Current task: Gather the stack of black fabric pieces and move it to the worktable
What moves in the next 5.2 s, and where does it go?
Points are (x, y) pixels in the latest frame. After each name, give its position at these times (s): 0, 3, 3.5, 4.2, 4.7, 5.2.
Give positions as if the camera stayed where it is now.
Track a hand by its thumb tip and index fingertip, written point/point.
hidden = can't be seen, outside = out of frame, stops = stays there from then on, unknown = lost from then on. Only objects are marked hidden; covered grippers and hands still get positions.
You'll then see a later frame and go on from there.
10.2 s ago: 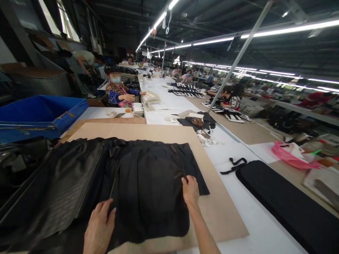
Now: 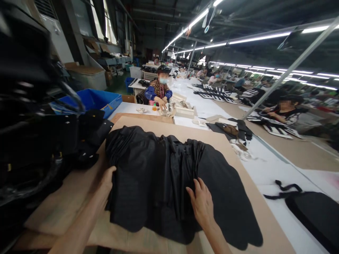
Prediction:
stack of black fabric pieces: (172, 183) (190, 166) (205, 161) (300, 236) (253, 219) (248, 219)
right hand: (190, 186)/(195, 180) (227, 209)/(234, 198) (255, 187)/(235, 167) outside/(325, 230) (310, 224)/(303, 223) (298, 227)/(293, 219)

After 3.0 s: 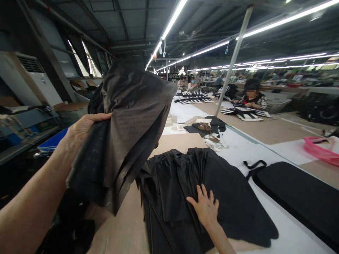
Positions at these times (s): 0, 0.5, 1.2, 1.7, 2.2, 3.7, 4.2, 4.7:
stack of black fabric pieces: (159, 169) (152, 160) (204, 195) (203, 198) (205, 200) hidden (205, 196) (207, 193)
right hand: (191, 197)/(198, 186) (186, 170)/(186, 159) (238, 187)/(233, 187) (245, 188)/(243, 190) (247, 195)/(248, 190) unknown

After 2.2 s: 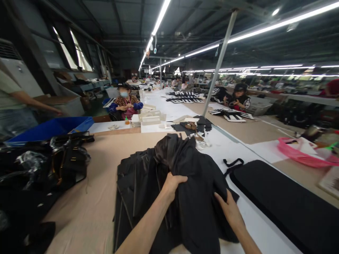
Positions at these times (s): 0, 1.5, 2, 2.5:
stack of black fabric pieces: (177, 198) hidden (178, 193) (181, 191)

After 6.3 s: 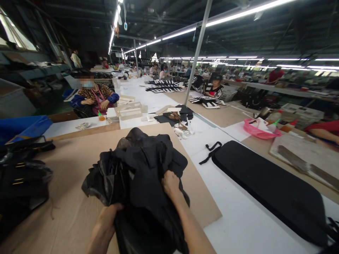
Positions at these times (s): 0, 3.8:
stack of black fabric pieces: (142, 187) (283, 186)
left hand: (123, 203)/(124, 200) (243, 177)/(244, 167)
right hand: (160, 178)/(162, 176) (297, 214)/(304, 209)

